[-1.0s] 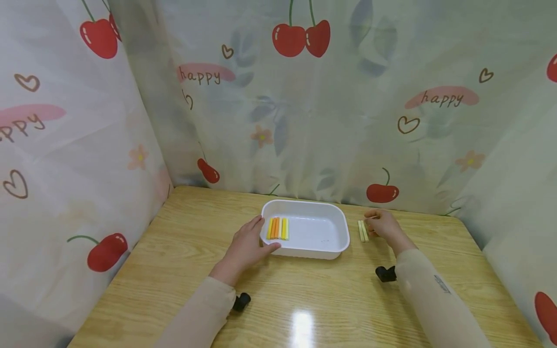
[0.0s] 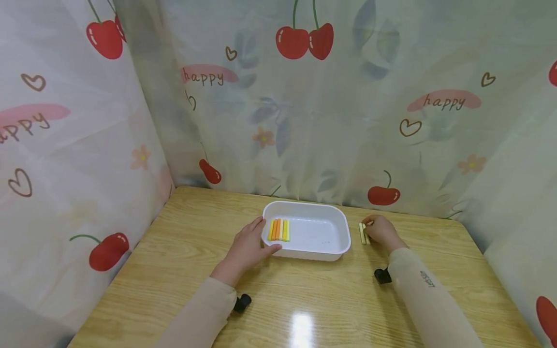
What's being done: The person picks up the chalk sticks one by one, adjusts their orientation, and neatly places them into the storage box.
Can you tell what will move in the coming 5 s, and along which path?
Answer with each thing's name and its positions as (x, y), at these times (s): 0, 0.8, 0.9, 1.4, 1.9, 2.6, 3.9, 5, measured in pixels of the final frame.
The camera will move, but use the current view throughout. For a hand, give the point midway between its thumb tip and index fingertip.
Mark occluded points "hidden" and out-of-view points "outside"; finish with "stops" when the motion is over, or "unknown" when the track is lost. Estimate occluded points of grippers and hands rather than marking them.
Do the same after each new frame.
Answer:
pale yellow-green chalk stick: (366, 233) (371, 234) (371, 233) (367, 226) (351, 217) (319, 216) (295, 230) (292, 231)
right hand: (362, 225) (366, 225) (366, 224) (362, 217) (346, 207) (317, 208) (295, 222) (307, 214)

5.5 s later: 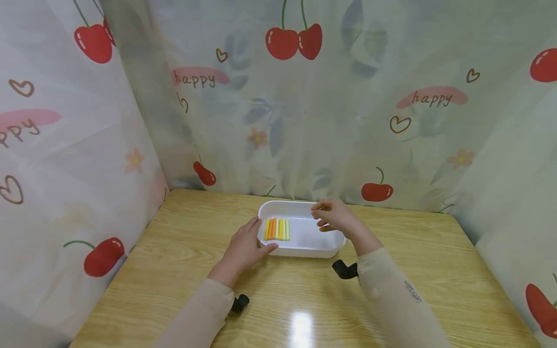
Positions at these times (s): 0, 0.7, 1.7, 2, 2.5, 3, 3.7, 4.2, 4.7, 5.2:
pale cream chalk stick: (356, 229) (356, 229) (357, 230) (356, 229) (357, 231) (358, 234) (359, 224) (346, 215) (321, 215) (303, 219)
right hand: (311, 210) (342, 204) (352, 217) (352, 219) (352, 223) (351, 226) (352, 215) (340, 206) (316, 206) (301, 210)

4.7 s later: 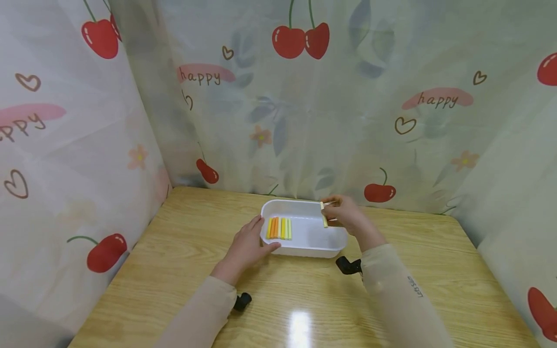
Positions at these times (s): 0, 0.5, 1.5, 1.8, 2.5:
pale cream chalk stick: (324, 215) (306, 219) (299, 228) (298, 229) (295, 229)
right hand: (320, 205) (304, 210) (299, 219) stops

